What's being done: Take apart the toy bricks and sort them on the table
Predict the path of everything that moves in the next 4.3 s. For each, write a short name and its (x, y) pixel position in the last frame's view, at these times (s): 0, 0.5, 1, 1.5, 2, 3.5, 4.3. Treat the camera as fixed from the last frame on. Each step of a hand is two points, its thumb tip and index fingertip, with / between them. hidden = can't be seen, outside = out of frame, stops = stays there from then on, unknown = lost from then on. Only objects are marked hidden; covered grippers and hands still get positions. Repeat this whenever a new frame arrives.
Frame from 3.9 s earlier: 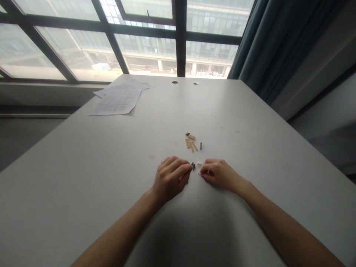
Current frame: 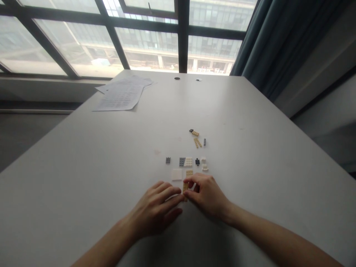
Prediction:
thin tan strip: (196, 143) (196, 143) (196, 144) (198, 153) (191, 186) (188, 197) (190, 192)
right hand: (187, 192)/(182, 185) (206, 158)/(203, 152) (199, 148)/(194, 140) (201, 160)/(197, 149) (201, 191)/(193, 181) (194, 200)/(193, 197) (195, 200)/(197, 202)

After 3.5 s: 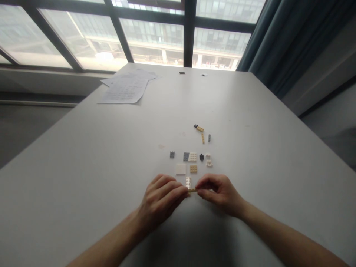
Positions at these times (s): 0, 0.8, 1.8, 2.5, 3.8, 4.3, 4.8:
left hand: (184, 194)/(188, 193) (186, 198)/(191, 196) (186, 198)/(195, 193) (186, 198)/(195, 194) (181, 197)/(189, 197) stops
right hand: (198, 194)/(197, 191) (198, 194)/(201, 197) (197, 192)/(195, 191) (197, 191)/(195, 190) (204, 142)/(200, 135) (202, 142)/(199, 136) (202, 138)/(198, 135)

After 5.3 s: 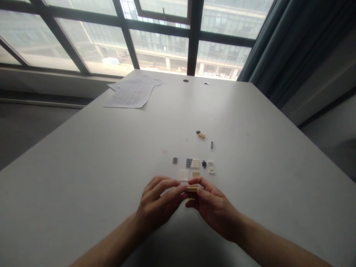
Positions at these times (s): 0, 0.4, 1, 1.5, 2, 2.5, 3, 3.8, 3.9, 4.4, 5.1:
thin tan strip: (192, 189) (191, 196) (195, 194) (201, 191) (200, 192) (198, 192) (198, 192) (201, 193) stops
tan brick: (201, 136) (201, 136) (201, 136) (201, 136) (201, 136) (201, 136) (201, 136) (201, 136) (201, 136) (203, 137) (210, 174)
left hand: (181, 195)/(186, 189) (182, 195)/(186, 194) (187, 201)/(190, 195) (192, 212)/(199, 203) (190, 212)/(199, 202) (190, 210)/(198, 202) (190, 209)/(198, 203) (189, 189)/(195, 182) (193, 171)/(197, 163) (202, 136)/(201, 136) (208, 175)/(210, 170)
right hand: (197, 190)/(192, 185) (195, 204)/(197, 200) (200, 205)/(200, 205) (203, 201)/(203, 198) (202, 201)/(199, 186) (199, 200)/(197, 187) (199, 200)/(197, 186) (218, 170)/(217, 170) (219, 168)/(217, 168) (218, 167)/(216, 167) (212, 181)/(214, 176)

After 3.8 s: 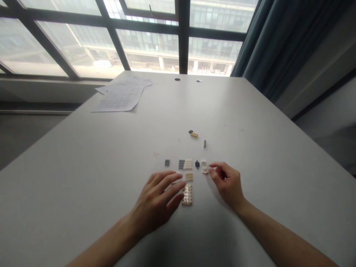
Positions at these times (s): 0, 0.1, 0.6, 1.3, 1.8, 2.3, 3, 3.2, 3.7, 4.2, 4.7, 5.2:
tan brick: (194, 135) (194, 135) (195, 136) (201, 175) (201, 177) (206, 176) (203, 180) (203, 182) (198, 192) (199, 189) stops
left hand: (181, 192)/(186, 184) (185, 173)/(189, 164) (195, 135)/(194, 136) (200, 176)/(201, 171) (199, 175)/(199, 172) (198, 187)/(205, 187) (199, 177)/(199, 177) (199, 178)/(200, 177) (190, 172)/(193, 171) (194, 185)/(198, 183) (200, 195)/(202, 190) (199, 198)/(201, 189)
right hand: (211, 170)/(210, 169) (212, 168)/(210, 168) (211, 167)/(209, 167) (204, 181)/(206, 176) (202, 185)/(202, 173) (210, 178)/(208, 177) (200, 188)/(202, 173) (200, 187)/(202, 176) (199, 198)/(198, 186) (199, 197)/(197, 181) (199, 194)/(197, 183) (213, 154)/(212, 143)

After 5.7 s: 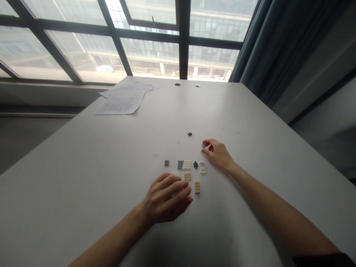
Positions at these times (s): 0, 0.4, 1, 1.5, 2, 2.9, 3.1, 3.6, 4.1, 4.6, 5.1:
narrow gray brick: (203, 146) (198, 179) (194, 182) (195, 185) (194, 190) (193, 189) (195, 194) (208, 178) (216, 165) (212, 166) (210, 168)
left hand: (189, 198)/(191, 194) (192, 187)/(194, 177) (190, 188)/(192, 185) (192, 190)/(191, 190) (191, 191)/(190, 193) (189, 191)/(184, 188) (191, 194)/(181, 195) (163, 165)/(160, 164) (158, 159)/(153, 159) (160, 161)/(157, 160) (161, 161)/(158, 160)
right hand: (203, 150)/(202, 144) (200, 186)/(195, 173) (202, 184)/(197, 183) (200, 188)/(198, 186) (199, 189)/(198, 196) (197, 201)/(197, 187) (197, 203)/(193, 188) (204, 186)/(212, 175) (213, 172)/(219, 164) (213, 171)/(212, 163) (210, 173)/(212, 166)

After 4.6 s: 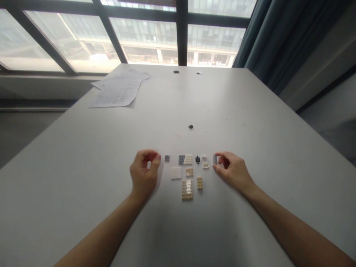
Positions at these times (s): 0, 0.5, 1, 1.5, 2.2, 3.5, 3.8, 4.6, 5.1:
narrow gray brick: (215, 160) (213, 162) (216, 159) (215, 161) (205, 178) (203, 183) (202, 182) (202, 182) hidden
small black piece: (191, 127) (191, 127) (191, 127) (191, 127) (191, 127) (191, 127) (191, 127) (198, 154) (204, 179)
left hand: (159, 156)/(155, 155) (159, 156)/(156, 155) (160, 156)/(157, 155) (160, 157)/(158, 156) (193, 197)/(197, 183) (197, 203)/(202, 187) (195, 198)/(201, 185) (191, 130)/(193, 133) (201, 181)/(200, 175)
right hand: (216, 165)/(214, 157) (213, 167)/(214, 159) (215, 164)/(215, 156) (215, 166)/(215, 157) (208, 184)/(205, 174) (207, 191)/(201, 178) (203, 187)/(203, 172) (206, 177)/(206, 171) (207, 187)/(208, 177)

